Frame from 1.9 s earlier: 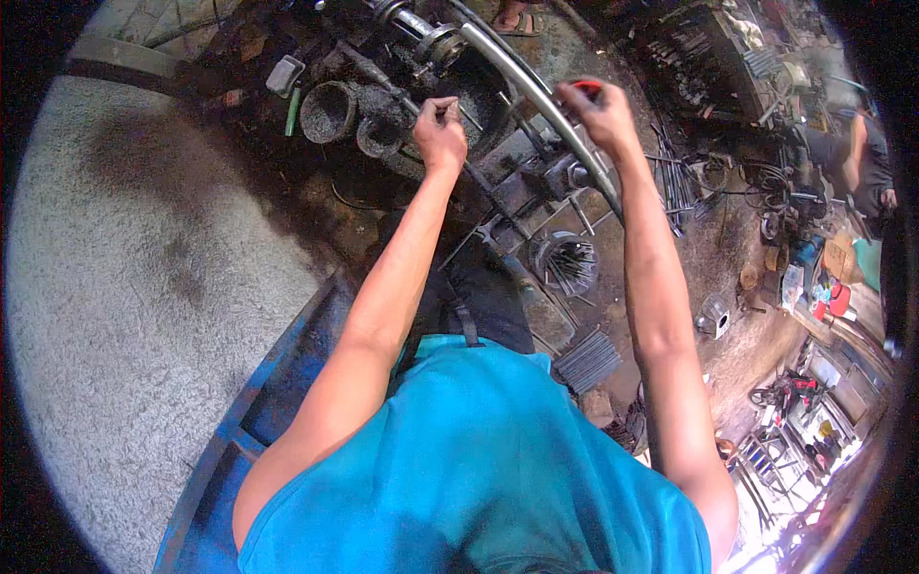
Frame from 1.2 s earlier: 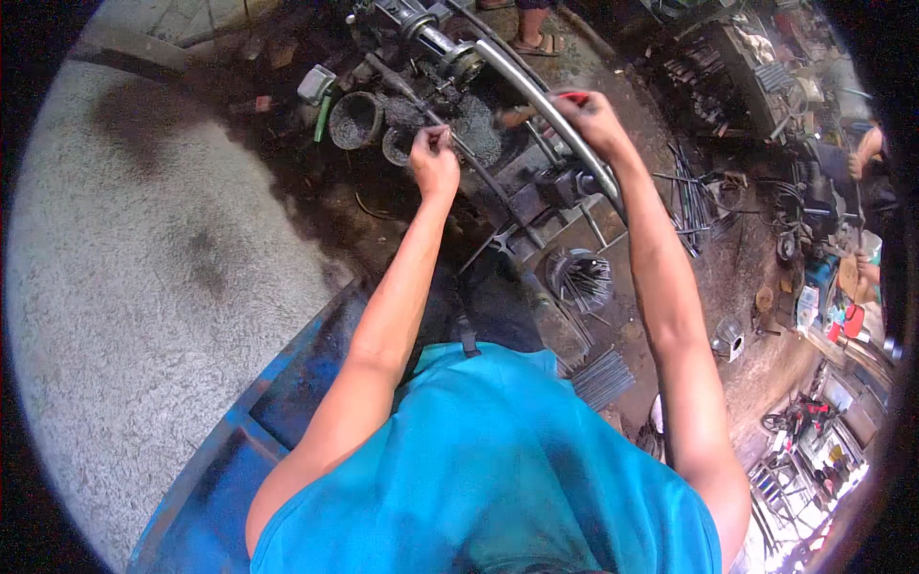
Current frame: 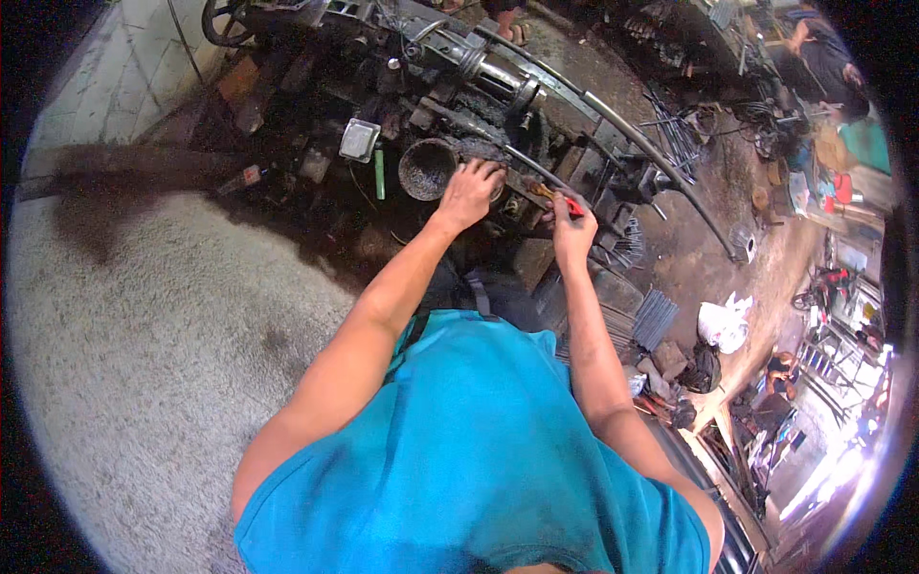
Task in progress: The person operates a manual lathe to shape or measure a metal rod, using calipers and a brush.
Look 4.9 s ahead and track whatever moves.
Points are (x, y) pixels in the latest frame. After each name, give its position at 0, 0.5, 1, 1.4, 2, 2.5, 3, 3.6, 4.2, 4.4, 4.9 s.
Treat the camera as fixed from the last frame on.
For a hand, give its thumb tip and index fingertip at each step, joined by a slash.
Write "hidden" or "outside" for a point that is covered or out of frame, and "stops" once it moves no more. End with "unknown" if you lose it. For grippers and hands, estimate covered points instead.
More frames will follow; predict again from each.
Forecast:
red-handled paintbrush: (557, 198) (459, 192) (444, 206) stops
long thin metal pry tool: hidden (576, 259) (579, 241) (537, 273) (307, 17) (288, 15) (267, 9) (255, 16) (524, 285) (552, 278) (566, 222)
spoked pulley wheel: (230, 17) (230, 17) (230, 17) (230, 17) outside outside outside outside (243, 4) stops
left hand: (487, 189)/(503, 175) (390, 200)/(384, 177) (446, 186)/(454, 161) (367, 69)/(374, 44) outside outside outside (238, 10)/(236, 11) (380, 182)/(386, 185) (390, 169)/(395, 174) (440, 124)/(449, 127)
right hand: (558, 195)/(555, 192) (489, 214)/(497, 203) (564, 246)/(563, 253) (504, 298)/(500, 296) (300, 62)/(323, 43) (277, 49)/(308, 24) (263, 34)/(290, 23) (255, 48)/(267, 35) (507, 330)/(506, 340) (535, 321)/(533, 329) (567, 250)/(560, 256)

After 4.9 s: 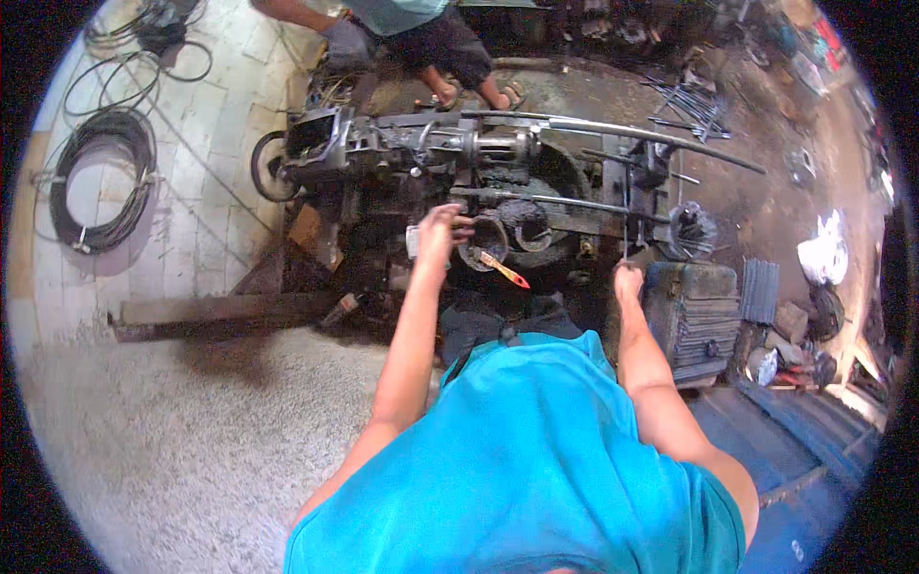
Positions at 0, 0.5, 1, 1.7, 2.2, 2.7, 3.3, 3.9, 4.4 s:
long steel lever bar: (653, 136) (653, 136) (652, 152) (609, 141) (612, 141) (610, 139) (598, 140) (601, 144) (609, 141)
left hand: (469, 203)/(479, 203) (432, 193)/(431, 186) (449, 129)/(445, 117) (438, 127)/(442, 121) stops
right hand: (638, 266)/(636, 275) (693, 213)/(691, 215) (666, 145)/(654, 146) (618, 138)/(608, 140) (609, 137)/(601, 139) (615, 136)/(604, 140) (620, 141)/(608, 146) (619, 145)/(608, 148) (616, 135)/(606, 140)

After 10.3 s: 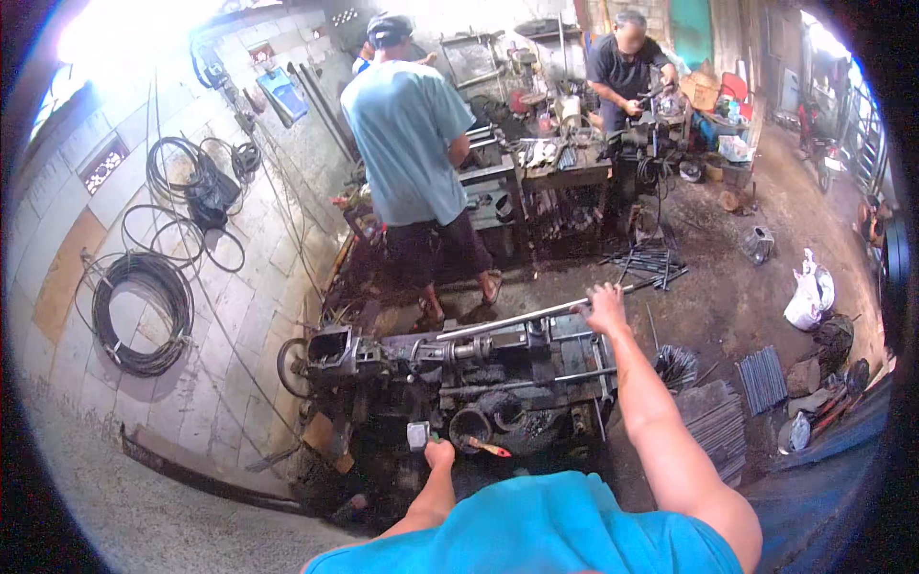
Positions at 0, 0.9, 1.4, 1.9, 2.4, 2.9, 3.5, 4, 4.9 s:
left hand: (440, 441)/(437, 444) (430, 439)/(438, 443) (427, 443)/(435, 446) stops
right hand: (572, 312)/(588, 296) (573, 310)/(589, 295) (570, 309)/(586, 302) (590, 308)/(593, 302) (593, 313)/(593, 307) (584, 308)/(585, 303) stops

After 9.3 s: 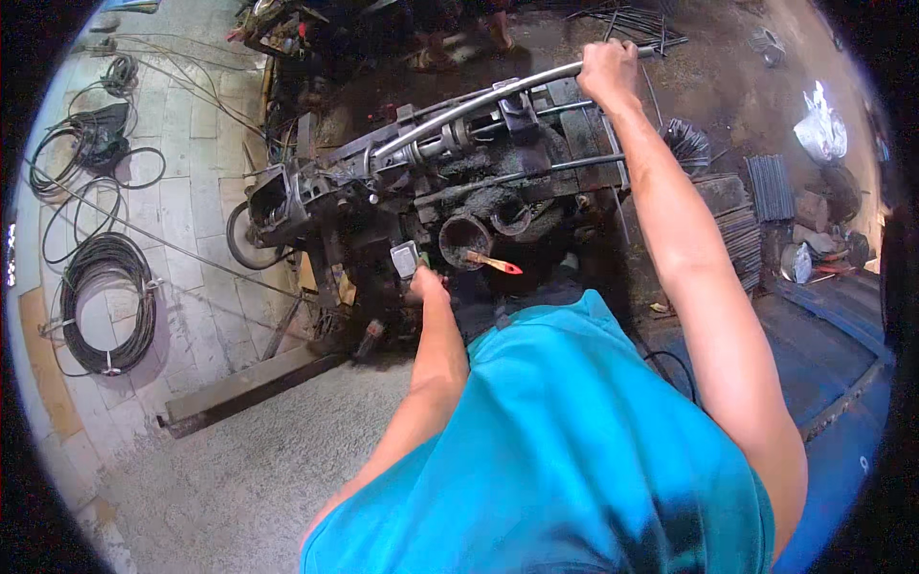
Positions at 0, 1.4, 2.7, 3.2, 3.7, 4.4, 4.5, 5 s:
long steel lever bar: (510, 89) (484, 105) stops
long thin metal pry tool: hidden (619, 180) (282, 231) (286, 217) (248, 209) (257, 201) stops
spoked pulley wheel: (256, 235) (256, 235) (248, 222) (240, 227) stops
left hand: (421, 258)/(429, 268) (459, 287)/(455, 295) (244, 219)/(236, 217) (239, 220)/(229, 219) stops
right hand: (588, 65)/(590, 61) (608, 206)/(623, 194) (286, 257)/(292, 248) (302, 244)/(304, 229) (249, 198)/(255, 192) (259, 189)/(265, 186) stops

